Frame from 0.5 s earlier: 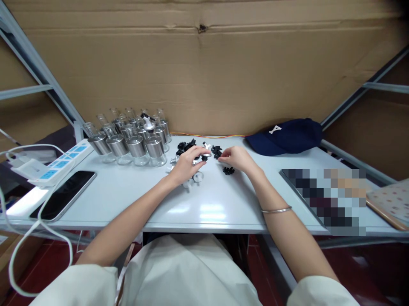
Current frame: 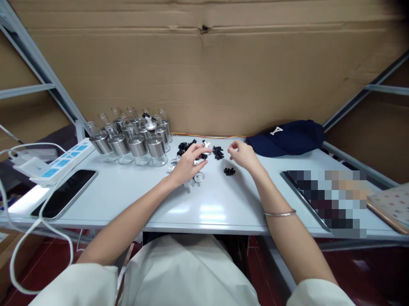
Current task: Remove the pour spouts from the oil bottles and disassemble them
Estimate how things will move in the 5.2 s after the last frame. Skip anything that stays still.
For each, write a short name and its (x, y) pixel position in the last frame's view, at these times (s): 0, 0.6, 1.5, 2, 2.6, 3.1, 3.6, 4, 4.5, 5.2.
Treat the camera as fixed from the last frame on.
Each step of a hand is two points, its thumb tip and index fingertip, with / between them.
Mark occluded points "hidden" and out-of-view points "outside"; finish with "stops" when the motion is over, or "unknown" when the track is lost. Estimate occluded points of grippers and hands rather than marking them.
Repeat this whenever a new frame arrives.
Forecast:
silver pour spout with black base: (204, 150) (210, 159) (210, 157) (207, 150) (206, 150) (207, 150) (202, 151) (205, 154) stops
small black spout cap: (229, 153) (223, 145) (211, 148) (207, 142) stops
left hand: (206, 161)/(213, 154) (210, 169)/(209, 143) (210, 168)/(212, 143) (208, 161)/(207, 140) (208, 158)/(205, 142) (207, 157)/(205, 142) (207, 159)/(204, 142) (208, 163)/(205, 138) (207, 163)/(204, 138) (207, 161)/(206, 141)
right hand: (230, 150)/(228, 152) (222, 136)/(221, 144) (212, 148)/(207, 148) (210, 151)/(206, 141) (213, 146)/(205, 144) (211, 146)/(205, 142) (206, 152)/(203, 144) (212, 148)/(208, 142) stops

